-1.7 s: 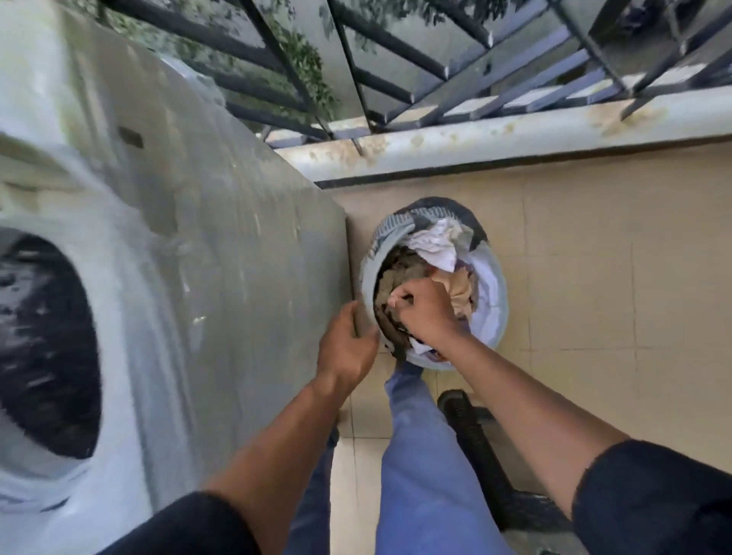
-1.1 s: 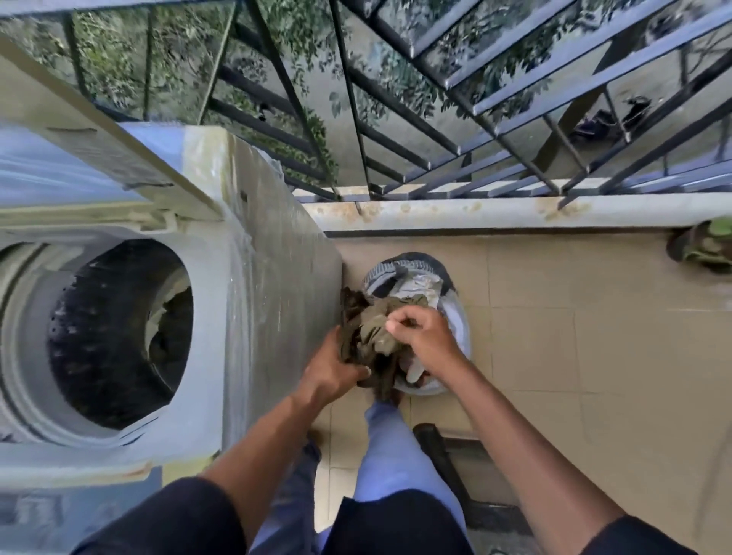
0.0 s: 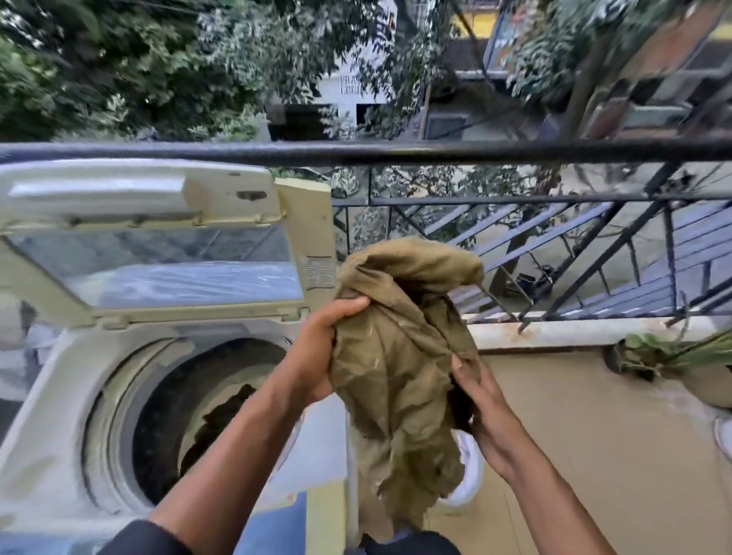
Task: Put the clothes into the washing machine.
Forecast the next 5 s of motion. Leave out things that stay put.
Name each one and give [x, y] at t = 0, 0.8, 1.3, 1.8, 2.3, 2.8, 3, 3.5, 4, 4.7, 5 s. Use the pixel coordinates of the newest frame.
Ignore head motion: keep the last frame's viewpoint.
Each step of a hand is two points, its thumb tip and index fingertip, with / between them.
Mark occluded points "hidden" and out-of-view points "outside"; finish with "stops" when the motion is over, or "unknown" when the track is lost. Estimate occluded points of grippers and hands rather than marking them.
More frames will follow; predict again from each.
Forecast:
olive-brown garment: [403, 360] [193, 380] [238, 429] stops
white garment: [430, 446] [430, 446] [430, 446] [430, 446] [430, 446] [419, 432] [416, 432] [424, 409] [425, 394] [447, 368] [457, 361]
left hand: [364, 306]/[388, 303] [53, 380]/[75, 380] [119, 437]/[138, 425] [248, 386]/[264, 378] [432, 404]/[443, 403] [421, 428]/[425, 425] [416, 425]/[420, 428] [426, 427]/[416, 408] [425, 365]/[433, 364] [407, 349]/[400, 287] [450, 301]/[447, 305]
right hand: [447, 361]/[449, 342] [195, 393]/[216, 356] [262, 439]/[259, 431] [385, 424]/[376, 422] [448, 447]/[443, 442] [428, 444]/[440, 430] [424, 442]/[431, 440] [428, 405]/[437, 407] [441, 379]/[435, 385] [485, 340]/[480, 301] [468, 302]/[471, 255]

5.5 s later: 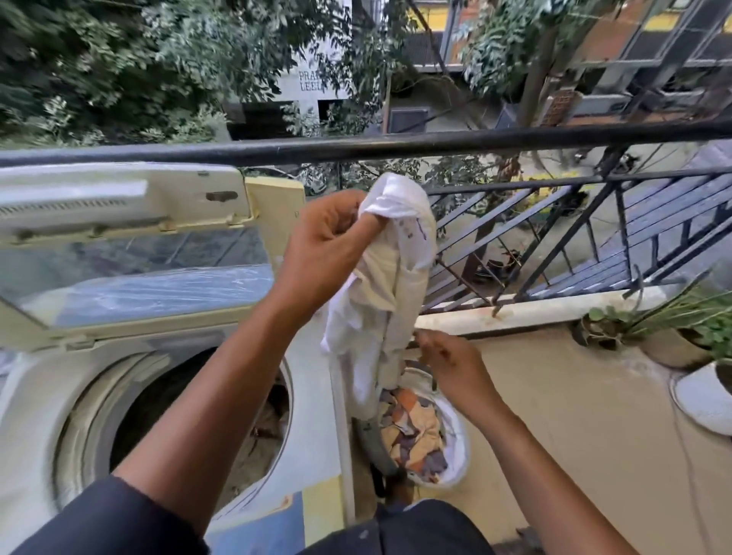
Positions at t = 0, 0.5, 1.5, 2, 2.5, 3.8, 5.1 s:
white garment: [383, 280] [320, 300] [204, 285] [127, 347] [160, 385] [240, 452] [240, 452]
left hand: [377, 210]/[386, 228] [261, 241]/[277, 239] [122, 359]/[155, 333] [19, 402]/[67, 364] [53, 458]/[59, 417] [386, 380]/[398, 374] [411, 398]/[413, 391]
right hand: [420, 336]/[404, 329] [378, 306]/[369, 309] [281, 226]/[262, 230] [183, 338]/[159, 352] [217, 365]/[205, 353] [440, 389]/[432, 389] [422, 406]/[419, 406]

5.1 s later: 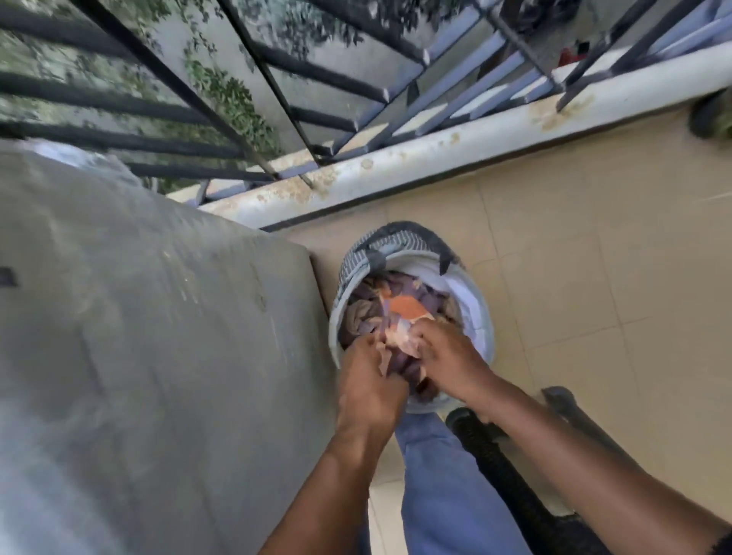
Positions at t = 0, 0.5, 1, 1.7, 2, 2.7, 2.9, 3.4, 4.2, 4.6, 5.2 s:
orange and purple patterned sheet: [400, 323] [353, 512] hidden hidden hidden hidden hidden hidden hidden hidden hidden
left hand: [396, 360]/[398, 353] outside/[399, 511] unknown

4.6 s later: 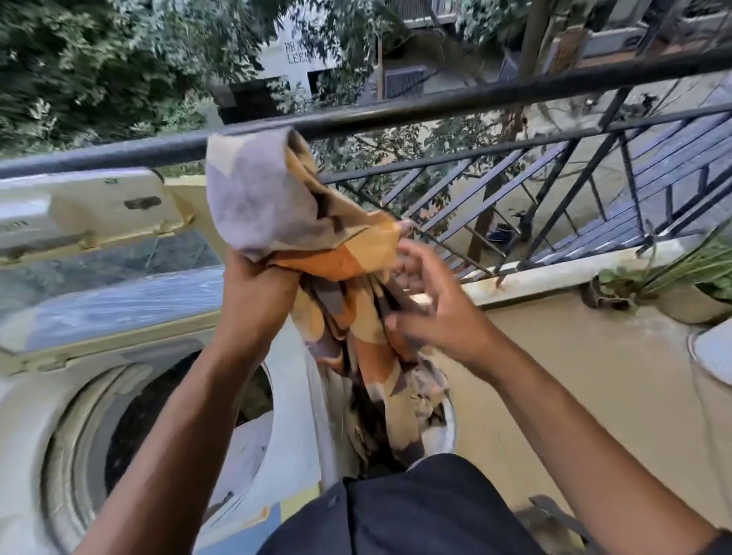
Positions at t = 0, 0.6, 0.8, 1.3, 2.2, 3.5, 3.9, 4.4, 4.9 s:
orange and purple patterned sheet: [337, 275] [327, 305] [349, 327] [342, 287] [372, 349] [371, 301] [340, 239] [349, 313] [358, 317]
left hand: [297, 251]/[295, 219] [268, 295]/[282, 284] [300, 336]/[315, 327] [297, 233]/[276, 221] [390, 323]/[380, 300] [377, 248]/[358, 211] [337, 180]/[316, 146] [328, 246]/[315, 223] [356, 269]/[337, 237]
right hand: [383, 321]/[390, 249] [449, 347]/[449, 357] [438, 313]/[443, 322] [394, 309]/[408, 294] [402, 353]/[379, 280] [398, 178]/[400, 192] [356, 384]/[390, 360] [454, 286]/[432, 288] [398, 290]/[396, 262]

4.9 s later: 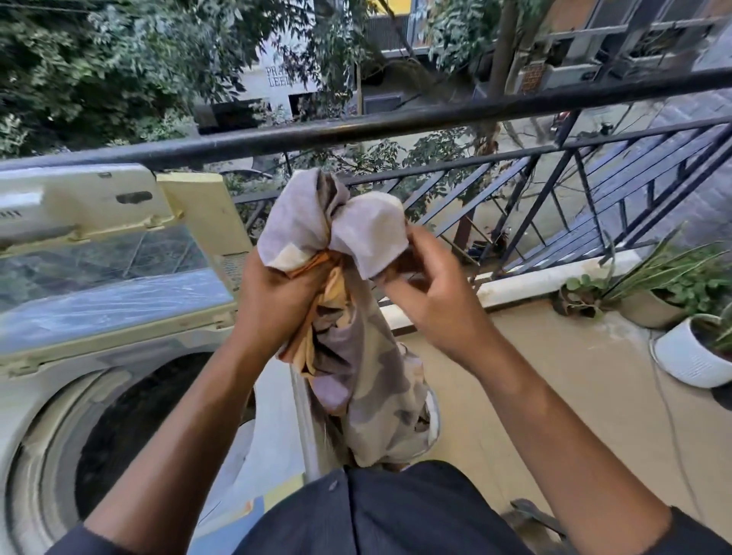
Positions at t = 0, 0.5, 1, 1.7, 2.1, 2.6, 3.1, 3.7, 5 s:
orange and purple patterned sheet: [341, 298] [320, 262] [352, 282] [366, 318] [333, 286] [318, 288] [347, 298] [332, 295] [347, 304]
left hand: [339, 254]/[322, 223] [303, 204]/[284, 177] [324, 264]/[288, 229] [354, 259]/[344, 261] [296, 223]/[296, 222] [268, 227]/[263, 223] [327, 277]/[304, 264] [308, 249]/[307, 237] [340, 264]/[327, 252]
right hand: [377, 273]/[375, 247] [383, 364]/[388, 370] [438, 200]/[425, 220] [358, 256]/[387, 282] [361, 340]/[386, 330] [387, 333]/[385, 334] [413, 209]/[389, 197] [377, 301]/[398, 255] [362, 271]/[355, 264]

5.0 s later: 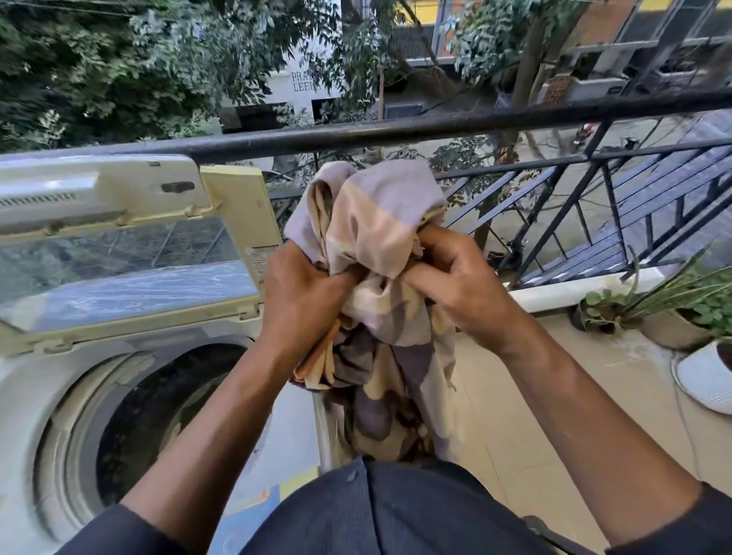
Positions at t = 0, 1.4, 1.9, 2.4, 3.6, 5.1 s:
orange and purple patterned sheet: [375, 298] [371, 313] [341, 250] [369, 300] [351, 272] [343, 249]
left hand: [369, 259]/[359, 246] [373, 272]/[333, 222] [291, 208]/[264, 160] [340, 278]/[320, 265] [340, 219]/[297, 179] [318, 193]/[289, 168]
right hand: [392, 265]/[385, 259] [371, 274]/[340, 225] [386, 389]/[418, 344] [454, 252]/[436, 256] [420, 344]/[419, 353] [401, 368]/[426, 337]

